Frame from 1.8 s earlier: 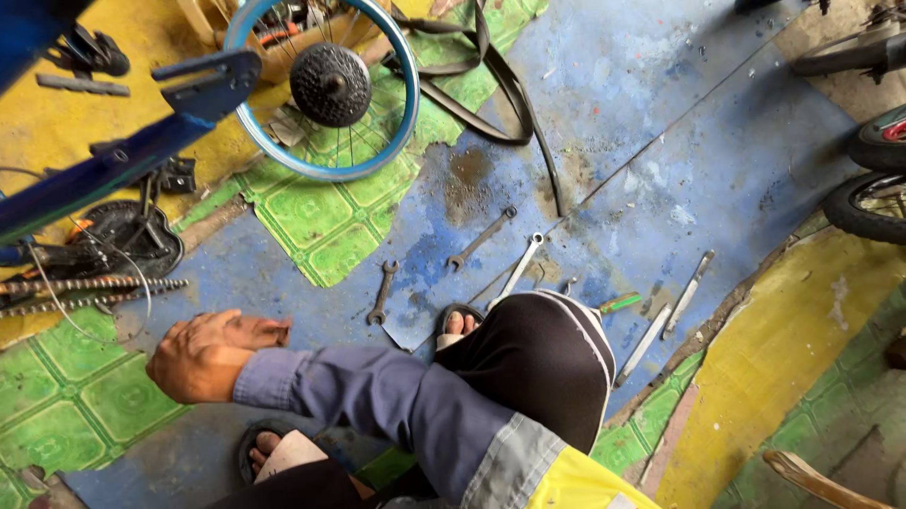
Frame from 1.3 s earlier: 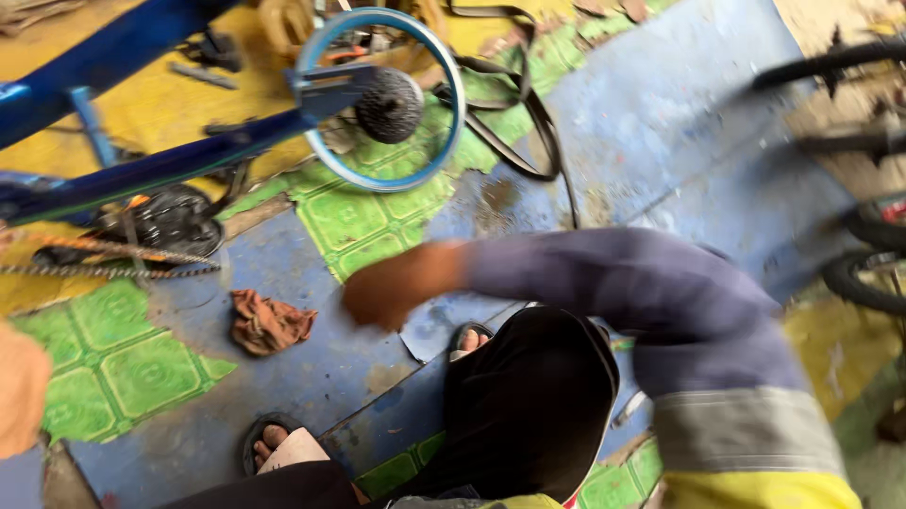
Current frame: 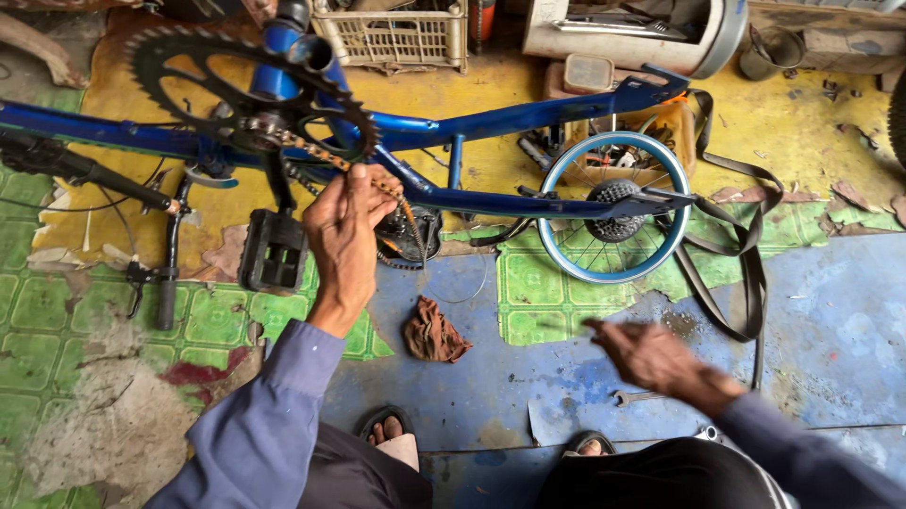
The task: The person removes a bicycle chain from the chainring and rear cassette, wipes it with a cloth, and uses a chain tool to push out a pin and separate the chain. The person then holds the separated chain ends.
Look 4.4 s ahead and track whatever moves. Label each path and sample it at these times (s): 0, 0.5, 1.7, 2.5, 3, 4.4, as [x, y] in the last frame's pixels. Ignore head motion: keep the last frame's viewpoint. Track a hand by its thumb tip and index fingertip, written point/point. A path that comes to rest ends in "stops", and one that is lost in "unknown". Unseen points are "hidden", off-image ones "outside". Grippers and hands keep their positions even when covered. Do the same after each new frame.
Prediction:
rusty orange bicycle chain: [371, 175] [375, 171] [374, 181] [366, 183] [360, 181] [342, 176]
short dark open-end wrench: [597, 332] [477, 200] [423, 282] [397, 334] [477, 404] [477, 404]
left hand: [356, 170]/[381, 172] [359, 166]/[390, 164] [355, 173]/[380, 159] [361, 177]/[366, 178] [364, 180]/[376, 185] [358, 176]/[363, 197]
right hand: [604, 344]/[592, 319] [454, 217]/[449, 211] [428, 249]/[424, 237] [407, 334]/[415, 336] [382, 205]/[381, 201] [377, 192]/[374, 210]

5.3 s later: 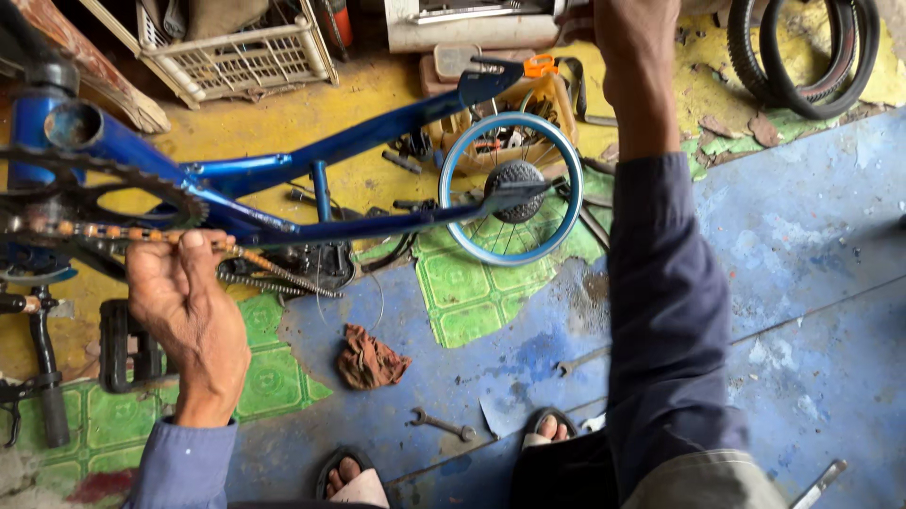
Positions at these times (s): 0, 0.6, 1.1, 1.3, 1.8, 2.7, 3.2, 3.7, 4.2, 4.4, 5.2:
rusty orange bicycle chain: [184, 238] [199, 246] [163, 258] [169, 257] [172, 250] [181, 244] [182, 242] [179, 242] [189, 233] [179, 229] [151, 223]
green and yellow handled pliers: hidden hidden hidden [527, 87] [545, 90] [616, 19] [285, 307] [287, 324] [283, 316] [279, 321] [249, 296]
left hand: [191, 237]/[193, 243] [187, 244]/[181, 235] [180, 257]/[169, 239] [182, 255]/[171, 241] [192, 246]/[187, 239] [202, 248]/[203, 243] [192, 239]/[217, 247] [166, 229]/[190, 254] [175, 225]/[203, 248] [180, 223]/[209, 238] [172, 225]/[196, 249]
right hand: outside [536, 94]/[533, 99] [505, 101]/[511, 94] [518, 88]/[536, 67] [556, 75]/[562, 71] outside [346, 325]/[325, 332] [316, 347]/[294, 290] [290, 345]/[272, 304] [287, 345]/[278, 318] [239, 334]/[233, 344]

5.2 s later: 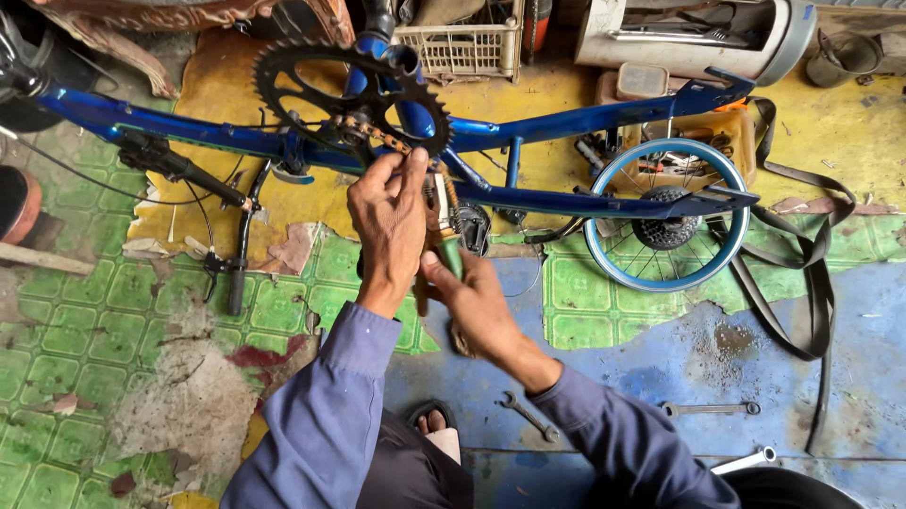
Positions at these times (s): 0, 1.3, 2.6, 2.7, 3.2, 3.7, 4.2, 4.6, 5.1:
rusty orange bicycle chain: [403, 148] [413, 156] [423, 161] [424, 162] [422, 168] [425, 167] [427, 172] [420, 165] [410, 166]
left hand: [419, 153]/[421, 178] [432, 157]/[437, 173] [436, 161]/[441, 171] [441, 164]/[442, 175] [438, 167]/[431, 175] [446, 169]/[427, 177] [440, 174]/[423, 187] [431, 166]/[440, 181] [417, 160]/[433, 177]
right hand: [428, 256]/[417, 264] [425, 242]/[429, 235] [430, 240]/[426, 241] [429, 240]/[427, 240] [423, 242]/[428, 233] [427, 245]/[439, 232] [416, 249]/[444, 235] [427, 250]/[438, 237] [418, 253]/[418, 246]

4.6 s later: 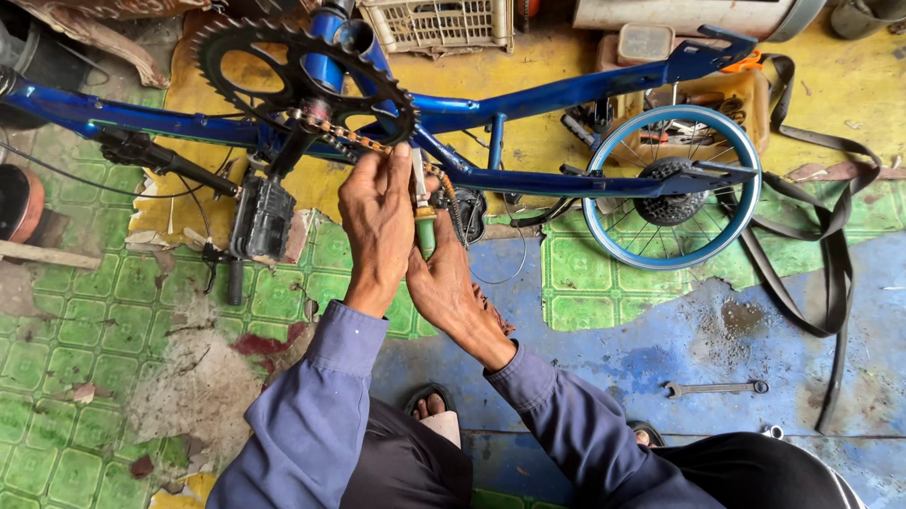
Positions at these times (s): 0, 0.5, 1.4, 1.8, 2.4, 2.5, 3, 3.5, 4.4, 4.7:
rusty orange bicycle chain: [391, 151] [380, 152] [395, 159] [396, 164] [385, 155] [382, 153] [375, 161] [390, 162] stops
green and yellow handled pliers: [423, 211] [422, 211] [424, 215] [422, 222] [425, 217] [423, 215] [420, 220] [421, 217] [420, 227] [416, 229]
left hand: [401, 152]/[414, 166] [386, 145]/[407, 163] [418, 164]/[403, 164] [416, 170]/[391, 179] [400, 154]/[401, 184] [392, 154]/[403, 173] [389, 157]/[396, 169] [399, 160]/[387, 178] [381, 157]/[388, 165] [364, 152]/[373, 158]
right hand: [406, 239]/[418, 225] [395, 243]/[396, 235] [399, 244]/[399, 238] [399, 248]/[415, 231] [405, 245]/[413, 235] [400, 243]/[407, 238] [395, 243]/[394, 241] [409, 244]/[422, 223] [404, 238]/[390, 240] [410, 240]/[391, 243]

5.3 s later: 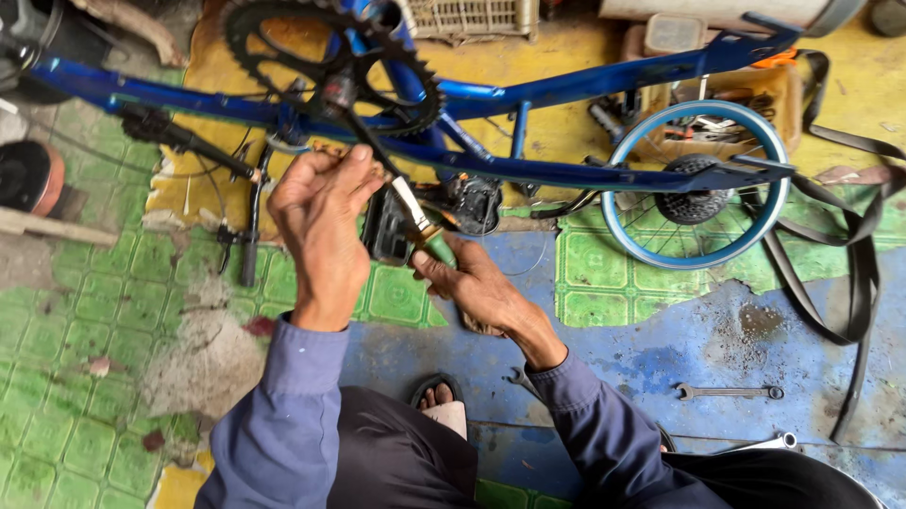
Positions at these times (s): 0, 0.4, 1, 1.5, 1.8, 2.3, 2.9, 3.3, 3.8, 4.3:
rusty orange bicycle chain: [371, 170] [353, 182] [404, 179] [428, 179] [427, 176] [426, 182] [601, 299] [599, 286] [598, 301] [597, 302]
green and yellow handled pliers: [426, 233] [372, 299] [426, 252] [444, 243] [451, 241] [452, 246] [694, 361] [641, 322] [621, 337] [607, 332]
left hand: [357, 154]/[348, 162] [322, 151]/[318, 163] [384, 165]/[384, 173] [404, 175]/[405, 177] [404, 172]/[406, 170] [356, 193]/[366, 194] [624, 343]/[606, 358] [592, 288]/[596, 304] [591, 297]/[596, 306] [578, 311]/[577, 316]
right hand: [412, 256]/[406, 249] [352, 314]/[358, 268] [409, 270]/[393, 266] [420, 259]/[415, 259] [425, 257]/[418, 253] [434, 286]/[416, 258] [689, 402]/[636, 365] [639, 343]/[614, 343] [625, 345]/[600, 340] [604, 347]/[615, 324]

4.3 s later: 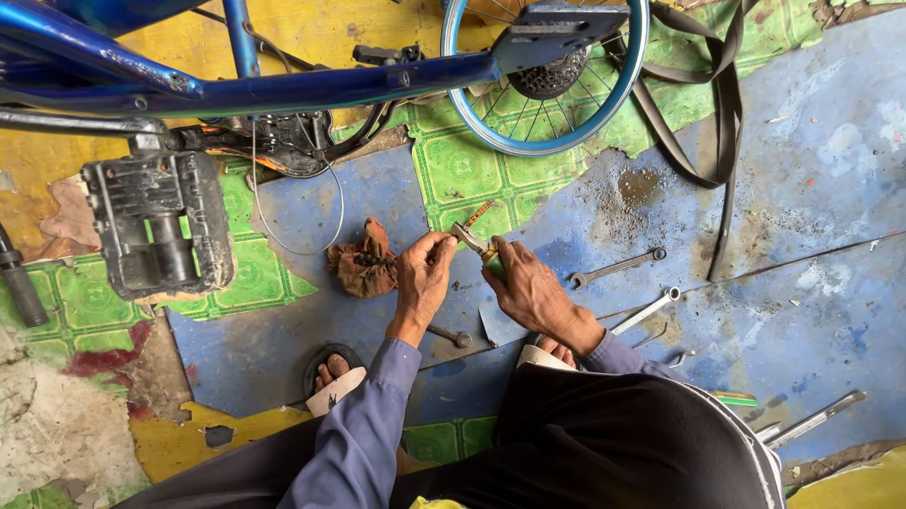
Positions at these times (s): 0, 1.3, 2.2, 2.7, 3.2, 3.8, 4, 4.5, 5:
rusty orange bicycle chain: [469, 222] [459, 229] [457, 229] [453, 234] [450, 240] [453, 233] stops
green and yellow handled pliers: [486, 253] [478, 266] [478, 266] [479, 270] [478, 274] [482, 268] stops
right hand: [486, 272]/[494, 241] [475, 282]/[472, 275] [474, 286]/[478, 267] [474, 286]/[469, 282] [473, 289]/[462, 292] [477, 286]/[474, 275] [476, 281]/[466, 275] [476, 283]/[478, 273] [476, 282]/[470, 278]

